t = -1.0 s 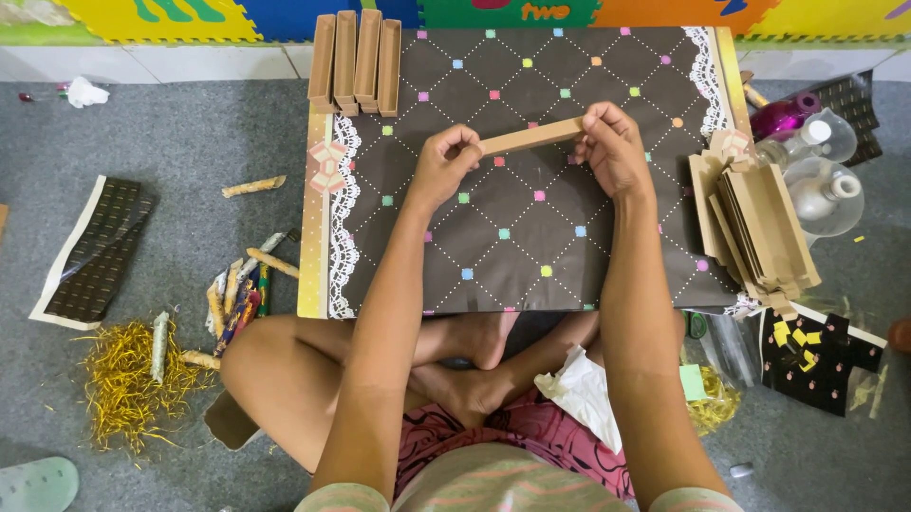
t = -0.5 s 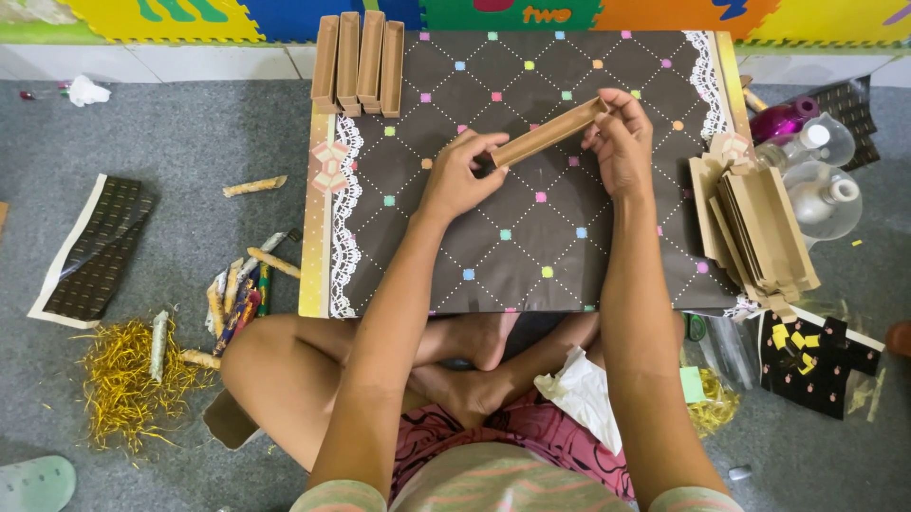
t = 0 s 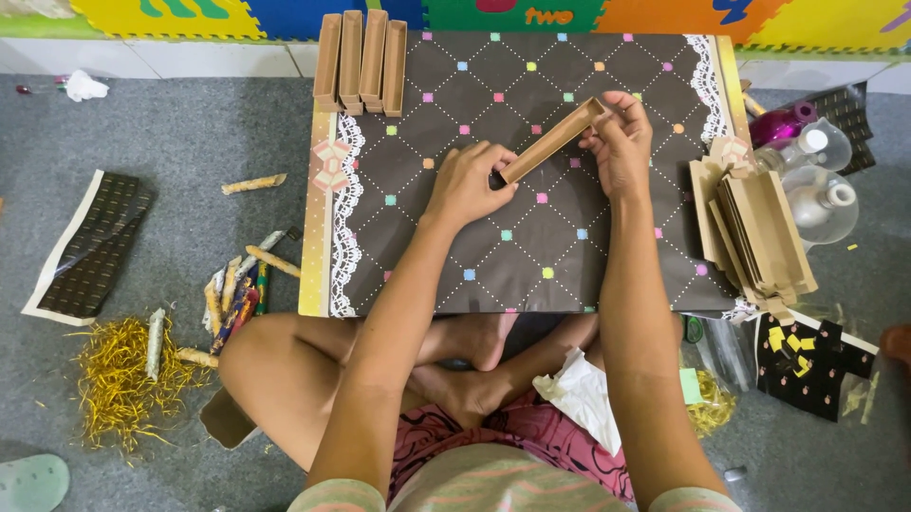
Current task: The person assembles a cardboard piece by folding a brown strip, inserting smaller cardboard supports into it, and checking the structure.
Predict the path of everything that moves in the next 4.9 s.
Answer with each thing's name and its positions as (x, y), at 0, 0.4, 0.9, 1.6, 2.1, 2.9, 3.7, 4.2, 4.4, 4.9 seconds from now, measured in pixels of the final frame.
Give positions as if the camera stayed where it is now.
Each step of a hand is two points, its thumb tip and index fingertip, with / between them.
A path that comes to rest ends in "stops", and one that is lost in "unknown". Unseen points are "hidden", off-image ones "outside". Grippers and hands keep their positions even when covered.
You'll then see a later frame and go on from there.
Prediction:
narrow brown cardboard tray: (552, 141) (557, 145) (527, 181) (517, 190) (522, 192) (526, 191) (480, 143) (479, 135) (488, 132) (512, 122)
left hand: (510, 186)/(511, 167) (532, 202)/(519, 179) (521, 167)/(530, 150) (507, 159)/(515, 136) (506, 160)/(513, 131) (515, 160)/(514, 127) (453, 120)/(443, 100) (444, 121)/(430, 104) (446, 128)/(435, 102) (464, 137)/(460, 105)
right hand: (598, 115)/(606, 99) (593, 111)/(594, 98) (550, 135)/(549, 118) (529, 144)/(530, 133) (528, 146)/(528, 134) (528, 143)/(526, 130) (494, 201)/(494, 159) (516, 182)/(505, 148) (530, 162)/(519, 129) (561, 139)/(561, 105)

